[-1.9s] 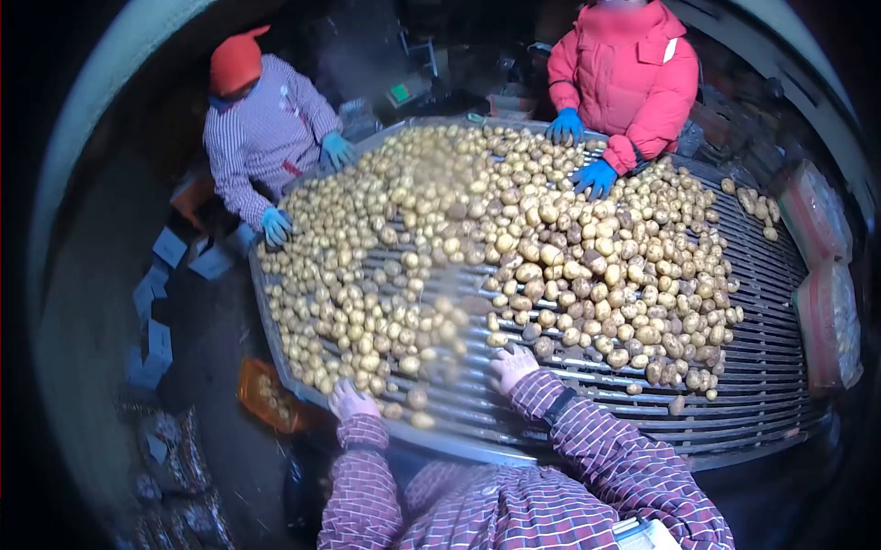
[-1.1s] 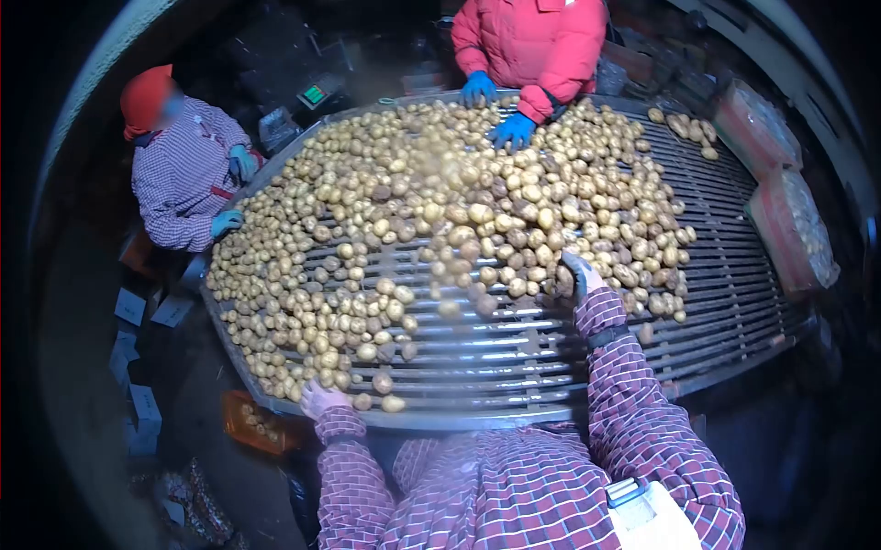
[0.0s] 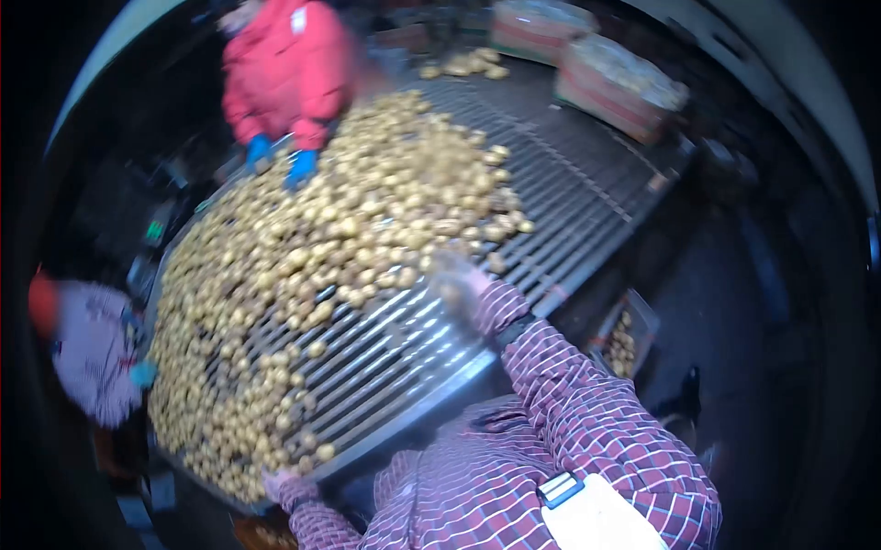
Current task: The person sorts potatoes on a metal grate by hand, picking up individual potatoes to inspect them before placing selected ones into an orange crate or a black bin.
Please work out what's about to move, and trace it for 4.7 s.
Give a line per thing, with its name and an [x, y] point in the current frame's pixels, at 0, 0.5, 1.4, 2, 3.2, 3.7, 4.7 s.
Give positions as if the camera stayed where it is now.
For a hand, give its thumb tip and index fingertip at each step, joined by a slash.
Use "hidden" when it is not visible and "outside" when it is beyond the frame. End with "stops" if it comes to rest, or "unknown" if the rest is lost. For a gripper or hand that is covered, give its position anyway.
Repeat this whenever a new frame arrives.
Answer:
handful of yellow potatoes: hidden hidden hidden [355, 371] [355, 401] [349, 395] [329, 425]
left hand: [288, 469]/[273, 463] [274, 471]/[263, 466] [275, 472]/[259, 469] [344, 367]/[349, 357] [333, 382]/[339, 366] [342, 383]/[337, 371] [302, 438]/[310, 409]
right hand: [438, 283]/[435, 265] [642, 306]/[624, 311] [408, 247]/[411, 227] [346, 298]/[343, 295] [328, 356]/[319, 345] [275, 294]/[269, 284] [326, 379]/[311, 363]

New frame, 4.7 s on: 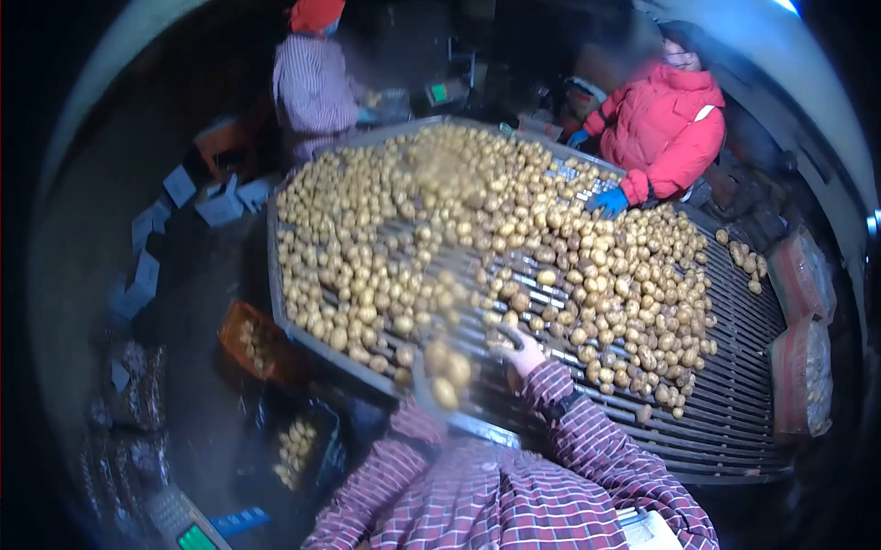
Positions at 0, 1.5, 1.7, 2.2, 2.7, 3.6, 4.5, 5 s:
handful of yellow potatoes: [446, 374] [319, 474] [287, 459] hidden hidden hidden hidden hidden
handful of yellow and brown potatoes: hidden hidden hidden hidden hidden [451, 369] [432, 375] [438, 374]
left hand: [417, 357]/[448, 349] [302, 471]/[305, 460] [281, 452]/[276, 446] [402, 352]/[397, 335] [419, 358]/[419, 343] [425, 347]/[444, 344] [415, 353]/[430, 349] [416, 347]/[436, 344]
right hand: [493, 352]/[493, 329] [337, 412]/[335, 408] [427, 415]/[417, 404] [528, 331]/[532, 320] [509, 308]/[511, 289] [547, 260]/[545, 247] [502, 314]/[497, 294] [578, 277]/[583, 266]

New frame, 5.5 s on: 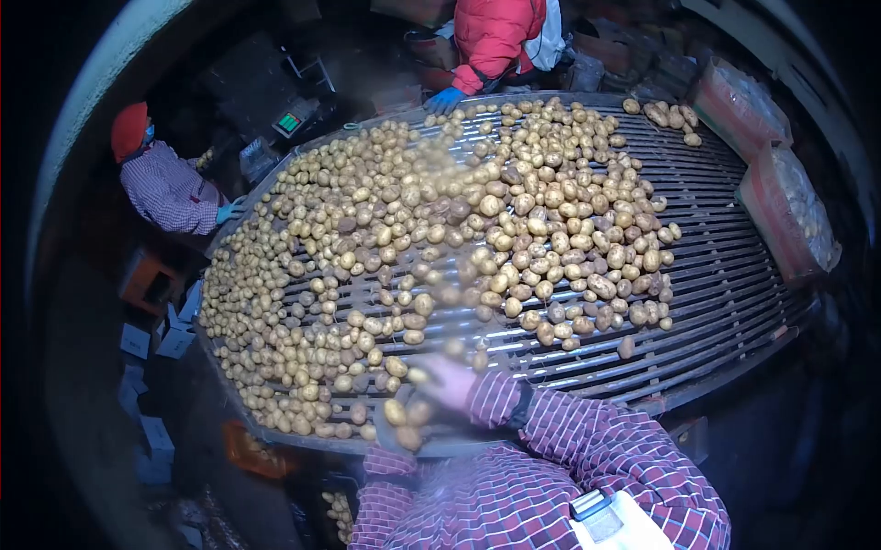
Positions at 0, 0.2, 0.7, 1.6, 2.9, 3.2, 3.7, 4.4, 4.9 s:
handful of yellow and brown potatoes: [406, 419] [404, 421] [407, 419] [410, 414] [413, 409] [400, 415] [333, 517] hidden hidden
large brownish potato: hidden hidden hidden hidden hidden [524, 269] [298, 483] hidden hidden
left hand: [367, 403]/[392, 383] [367, 402]/[393, 383] [370, 398]/[399, 382] [382, 400]/[412, 387] [388, 390]/[415, 383] [372, 409]/[396, 391] [313, 531]/[315, 506] [315, 437]/[301, 429] [375, 413]/[361, 400]
right hand: [418, 387]/[410, 359] [414, 396]/[400, 376] [446, 311]/[441, 287] [442, 253]/[445, 234] [521, 271]/[532, 245] [532, 245]/[519, 253] [292, 472]/[295, 468] [564, 324]/[565, 314] [473, 300]/[485, 279]

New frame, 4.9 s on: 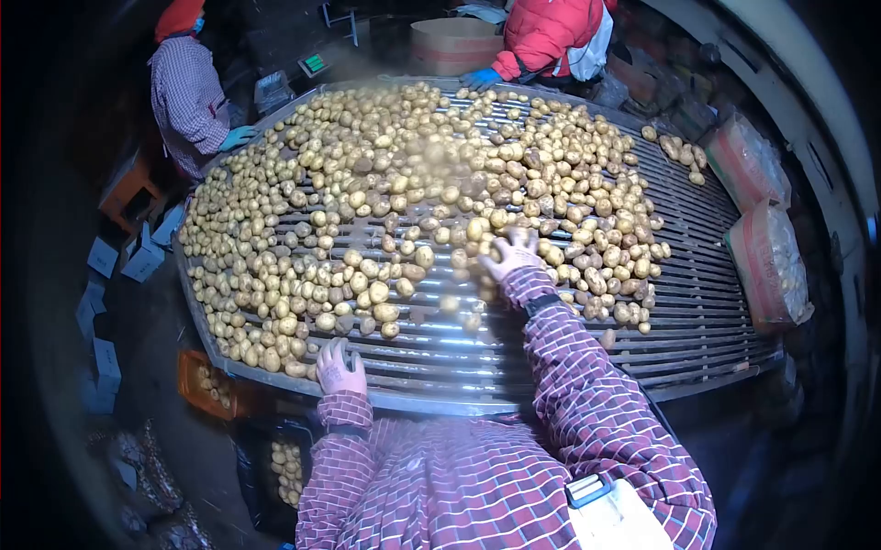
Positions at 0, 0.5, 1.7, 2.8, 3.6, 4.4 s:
large tan potato: hidden hidden [467, 303] [246, 407] hidden hidden
left hand: [357, 357]/[344, 341] [357, 360]/[345, 342] [352, 358]/[344, 344] [362, 361]/[353, 347] [242, 306]/[244, 299] [257, 344]/[257, 341]
right hand: [482, 260]/[495, 244] [492, 232]/[504, 214] [457, 308]/[458, 297] [242, 415]/[249, 400] [441, 340]/[444, 298] [439, 331]/[442, 289]

